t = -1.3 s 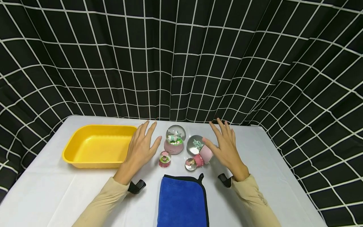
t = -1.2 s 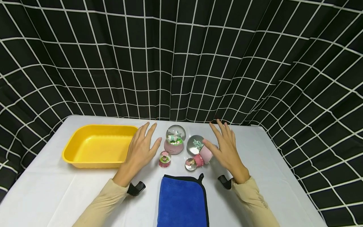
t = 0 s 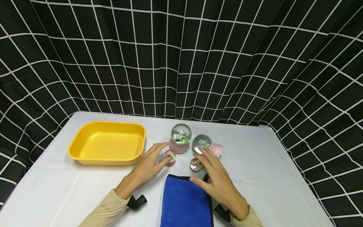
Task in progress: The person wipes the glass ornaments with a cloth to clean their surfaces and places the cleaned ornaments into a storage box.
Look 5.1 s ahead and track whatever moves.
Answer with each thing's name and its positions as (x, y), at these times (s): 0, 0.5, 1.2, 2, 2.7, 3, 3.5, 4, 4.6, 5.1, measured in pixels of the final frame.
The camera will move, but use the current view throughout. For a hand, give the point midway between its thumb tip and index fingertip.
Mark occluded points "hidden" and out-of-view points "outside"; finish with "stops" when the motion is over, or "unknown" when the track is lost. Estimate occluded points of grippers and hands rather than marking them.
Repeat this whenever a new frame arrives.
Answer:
small snow globe with pink base: (170, 158) (170, 158) (170, 158) (169, 158) (168, 158) (166, 157) (163, 151) (163, 147) (169, 151) (172, 155)
blue cloth with black trim: (186, 202) (186, 202) (186, 202) (186, 202) (184, 200) (189, 193) (200, 173) (203, 163) (199, 154) (192, 161)
right hand: (195, 166) (186, 177) (183, 194) (175, 216) (188, 210) (192, 190) (209, 167) (217, 159) (212, 151) (200, 157)

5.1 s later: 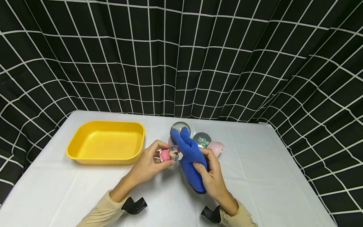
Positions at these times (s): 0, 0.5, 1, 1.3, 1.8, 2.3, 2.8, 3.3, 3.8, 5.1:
small snow globe with pink base: (171, 154) (169, 155) (171, 158) (171, 158) (172, 160) stops
blue cloth with black trim: (191, 160) (183, 161) (185, 163) (187, 163) (189, 163) (186, 166) (186, 166) (188, 166) (191, 167) (188, 169)
left hand: (176, 156) (177, 156) (178, 159) (177, 160) (178, 161) (179, 162) (180, 163) (177, 162) (178, 163) (180, 165)
right hand: (199, 155) (193, 153) (190, 156) (191, 160) (193, 157) (188, 160) (189, 163) (191, 163) (194, 159) (189, 161)

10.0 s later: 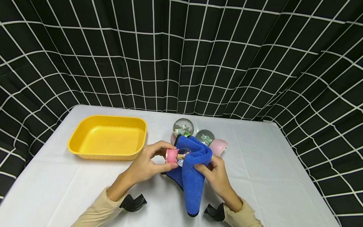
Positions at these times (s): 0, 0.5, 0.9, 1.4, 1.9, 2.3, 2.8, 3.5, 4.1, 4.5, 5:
small snow globe with pink base: (177, 156) (177, 161) (173, 164) (172, 159) (172, 156) (173, 157) (175, 155) (178, 157) (176, 160) stops
left hand: (179, 159) (182, 162) (183, 164) (181, 160) (177, 156) (177, 159) (175, 156) (177, 155) (182, 163) (180, 167) (181, 166)
right hand: (196, 161) (199, 155) (196, 157) (198, 154) (191, 159) (193, 158) (191, 159) (192, 160) (197, 155) (195, 153) (196, 156)

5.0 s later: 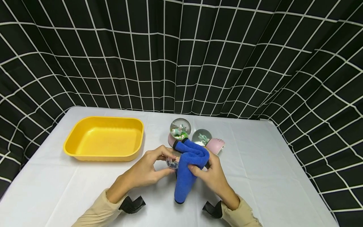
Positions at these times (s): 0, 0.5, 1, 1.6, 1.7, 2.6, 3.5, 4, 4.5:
small snow globe with pink base: (174, 162) (176, 160) (177, 160) (175, 159) (175, 159) (173, 156) (160, 149) (139, 135) (132, 139)
blue cloth with black trim: (188, 166) (188, 173) (190, 175) (189, 170) (189, 170) (190, 166) (193, 165) (198, 163) (197, 164)
left hand: (178, 166) (176, 159) (176, 165) (177, 159) (177, 160) (173, 158) (163, 149) (143, 134) (138, 137)
right hand: (193, 156) (188, 162) (190, 160) (192, 162) (192, 162) (192, 157) (198, 154) (203, 149) (202, 152)

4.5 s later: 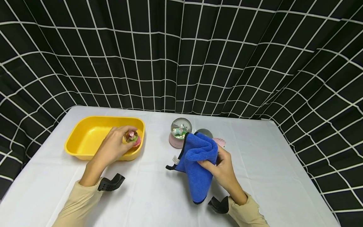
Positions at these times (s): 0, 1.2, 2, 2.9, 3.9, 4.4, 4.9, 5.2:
blue cloth with black trim: (198, 163) (221, 155) (223, 155) (229, 155) (223, 157) (220, 158) (215, 161) (211, 163)
small snow globe with pink base: hidden (198, 158) (198, 158) (200, 157) (191, 155) (183, 151) (183, 154) (182, 156)
left hand: (139, 136) (140, 137) (174, 152) (199, 159) (192, 156) (185, 152) stops
right hand: (203, 151) (225, 140) (226, 140) (230, 140) (225, 142) (222, 144) (215, 148) (211, 149)

